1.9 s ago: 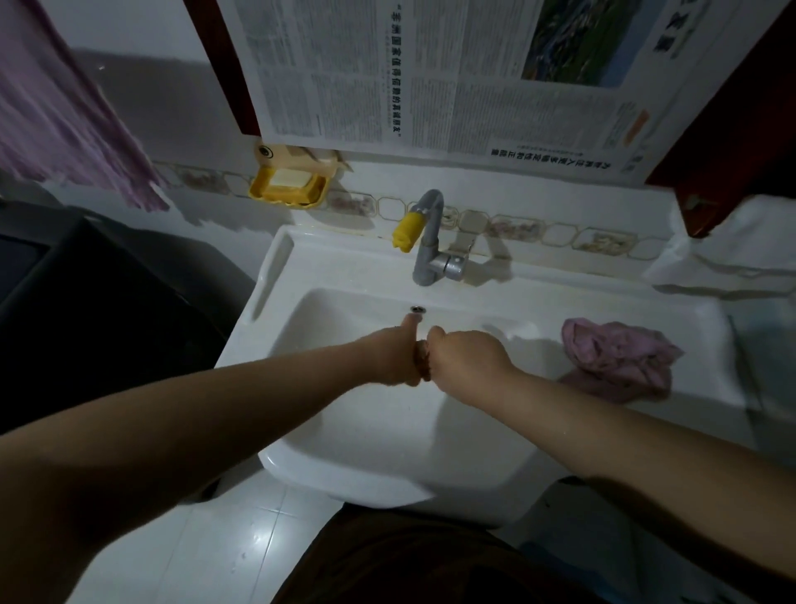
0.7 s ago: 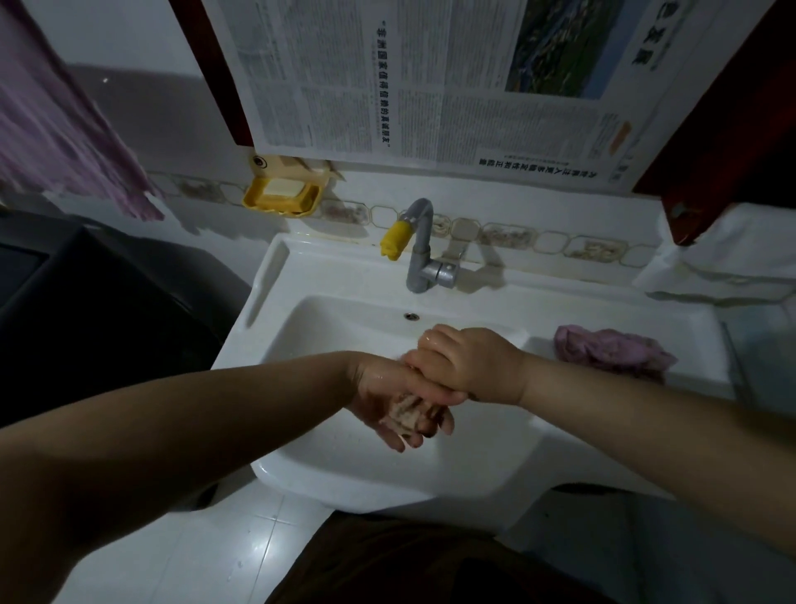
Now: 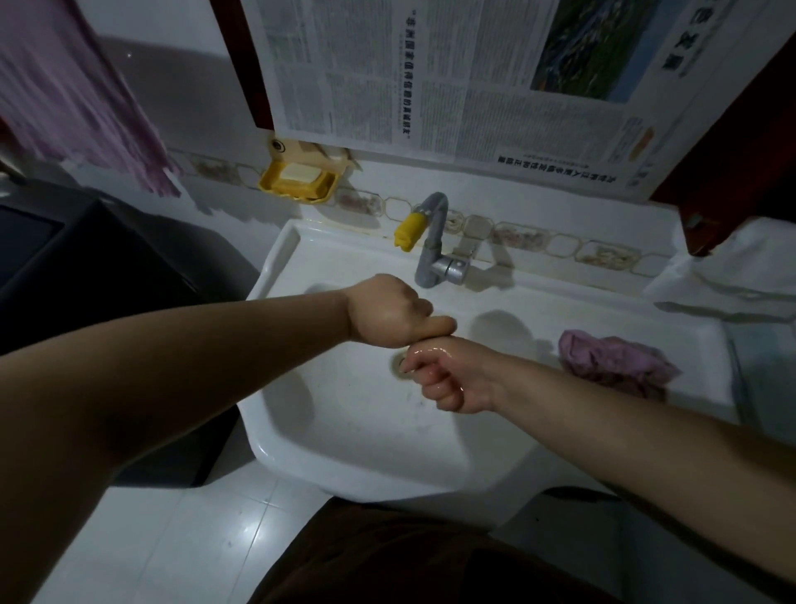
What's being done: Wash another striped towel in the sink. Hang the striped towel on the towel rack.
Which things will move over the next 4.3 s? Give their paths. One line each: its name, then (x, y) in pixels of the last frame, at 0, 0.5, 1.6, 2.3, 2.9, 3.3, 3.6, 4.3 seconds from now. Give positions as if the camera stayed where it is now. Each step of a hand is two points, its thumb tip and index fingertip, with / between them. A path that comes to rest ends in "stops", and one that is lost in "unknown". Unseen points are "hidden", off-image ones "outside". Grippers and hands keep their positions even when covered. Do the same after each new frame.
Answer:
beige towel with orange stripes: (423, 347) (425, 315) (415, 357) (401, 332) (398, 325) (341, 306) (278, 290) (24, 188)
left hand: (419, 328)/(437, 316) (433, 304)/(426, 341) (419, 385)/(418, 376) unknown
right hand: (406, 369)/(435, 355) (438, 342)/(441, 292) (422, 338)/(418, 327) (380, 352)/(396, 346) (370, 326)/(388, 334) (360, 265)/(366, 276) (246, 219)/(261, 234) outside/(35, 121)

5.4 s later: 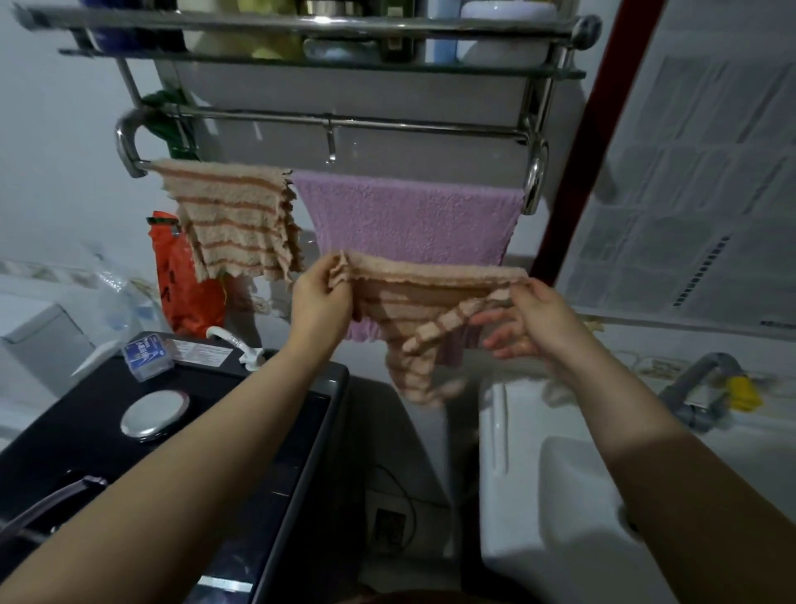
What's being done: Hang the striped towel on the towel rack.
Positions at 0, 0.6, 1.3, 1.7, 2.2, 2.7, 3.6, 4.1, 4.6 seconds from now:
beige towel with orange stripes: (423, 311) (429, 168) (430, 212) (432, 216) (441, 213) (436, 202) (417, 163) (418, 159) (438, 162)
left hand: (335, 278)/(352, 283) (369, 142)/(366, 118) (399, 107)/(387, 111) (391, 107)/(383, 102) (441, 134)/(442, 128) (408, 150)/(387, 139) (366, 135)/(361, 127) (376, 139)/(365, 141) (400, 144)/(390, 128)
right hand: (508, 282)/(492, 292) (473, 99)/(480, 69) (419, 140)/(446, 120) (417, 128)/(471, 119) (456, 115)/(470, 108) (486, 149)/(489, 139) (433, 156)/(455, 167) (465, 154)/(464, 138) (485, 144)/(497, 132)

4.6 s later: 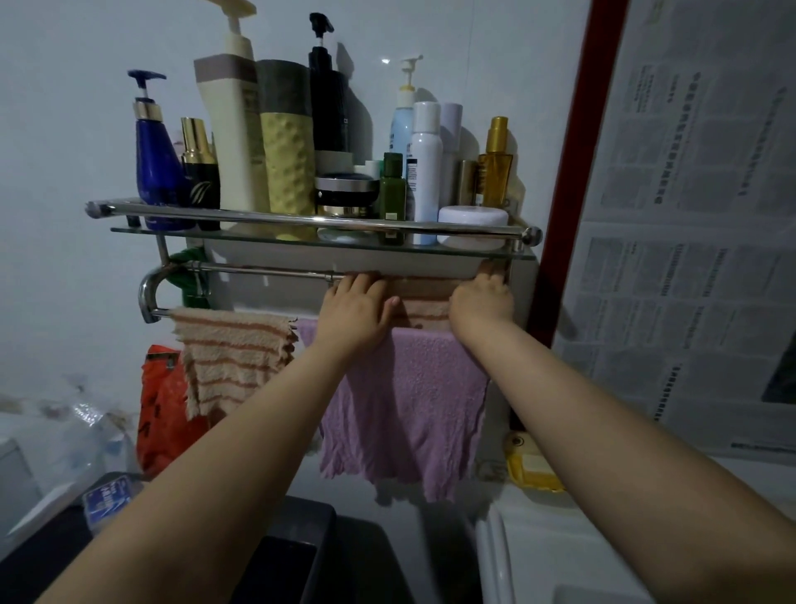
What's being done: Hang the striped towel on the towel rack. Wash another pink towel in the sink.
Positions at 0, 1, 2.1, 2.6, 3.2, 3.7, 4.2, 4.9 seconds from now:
metal faucet lever: hidden hidden hidden hidden (740, 539) (740, 539) (740, 539) (716, 537)
small sliding metal hook: (332, 280) (248, 271) (227, 287) hidden hidden hidden hidden hidden
left hand: (393, 297)/(383, 282) (301, 273)/(267, 268) (451, 347)/(454, 333) (669, 524)/(663, 508) outside outside outside (715, 580)/(715, 572)
right hand: (464, 297)/(472, 286) (372, 311)/(386, 299) (477, 352)/(468, 341) (722, 525)/(707, 519) outside outside (752, 603)/outside (700, 507)/(706, 528)

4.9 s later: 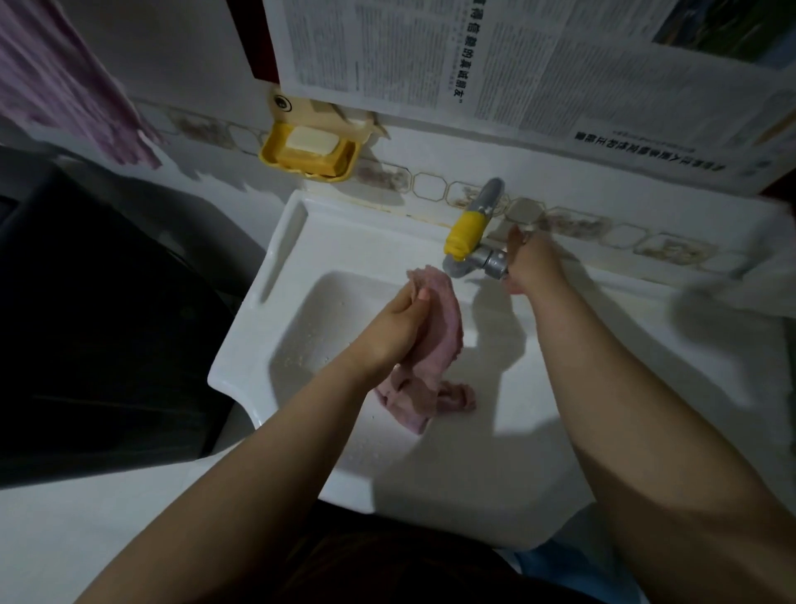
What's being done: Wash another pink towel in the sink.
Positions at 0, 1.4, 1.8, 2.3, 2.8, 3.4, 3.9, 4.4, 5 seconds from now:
small pink towel: (428, 355) (446, 347) (432, 349) (435, 381) (426, 389) (412, 340) (445, 376) (434, 382) (435, 339)
left hand: (425, 287)/(441, 280) (448, 289)/(464, 266) (398, 285)/(414, 306) (416, 279)/(442, 294) (405, 267)/(424, 287) (389, 251)/(403, 267) (436, 261)/(451, 303) (434, 266)/(452, 284) (406, 249)/(416, 272)
right hand: (510, 220)/(517, 243) (509, 223)/(503, 264) (453, 263)/(447, 281) (419, 255)/(417, 291) (397, 262)/(403, 293) (409, 314)/(431, 341) (433, 252)/(433, 285) (432, 249)/(430, 273) (429, 303)/(435, 323)

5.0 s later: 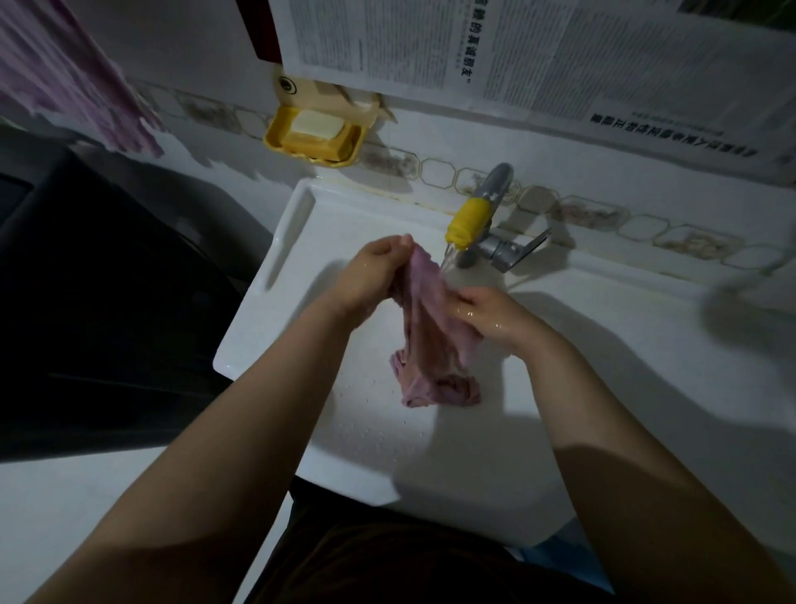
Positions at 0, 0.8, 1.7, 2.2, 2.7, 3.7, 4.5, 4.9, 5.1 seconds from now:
small pink towel: (433, 330) (442, 362) (420, 306) (432, 347) (426, 353) (435, 324) (417, 311) (424, 303) (438, 311)
left hand: (408, 237)/(419, 261) (439, 251)/(459, 267) (392, 227)/(392, 255) (438, 247)/(451, 269) (432, 264)/(450, 290) (439, 274)/(437, 295) (439, 248)/(440, 271) (383, 209)/(393, 229) (414, 252)/(415, 262)
right hand: (432, 293)/(439, 314) (442, 234)/(442, 261) (455, 317)/(461, 322) (445, 233)/(440, 260) (435, 241)/(430, 273) (446, 252)/(439, 265) (440, 238)/(442, 242) (444, 304)/(444, 318) (456, 262)/(446, 286)

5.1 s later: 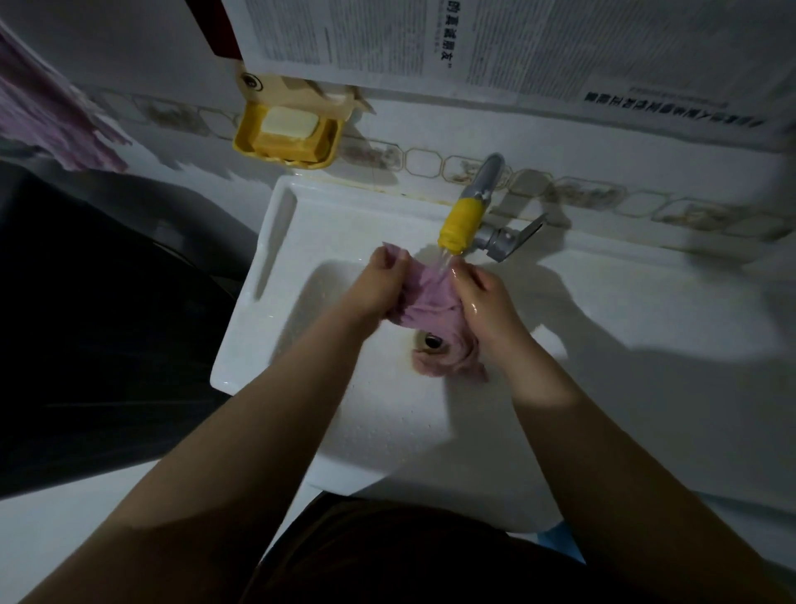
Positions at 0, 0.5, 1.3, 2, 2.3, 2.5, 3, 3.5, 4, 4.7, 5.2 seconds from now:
small pink towel: (435, 311) (438, 335) (428, 307) (421, 304) (442, 336) (422, 341) (432, 312) (422, 297) (439, 307) (443, 331) (420, 322)
left hand: (405, 251)/(407, 261) (420, 245)/(444, 263) (387, 316)/(378, 300) (377, 243)/(384, 267) (447, 255)/(454, 271) (426, 249)/(428, 261) (418, 244)/(451, 275) (399, 232)/(406, 261) (410, 300)/(386, 293) (428, 257)/(451, 290) (436, 298)/(420, 333)
right hand: (451, 261)/(442, 288) (428, 235)/(426, 271) (430, 301)/(430, 286) (439, 276)/(433, 292) (450, 248)/(439, 275) (420, 248)/(412, 287) (439, 240)/(441, 265) (450, 316)/(459, 295) (432, 255)/(432, 270) (432, 244)/(432, 271) (444, 259)/(437, 279)

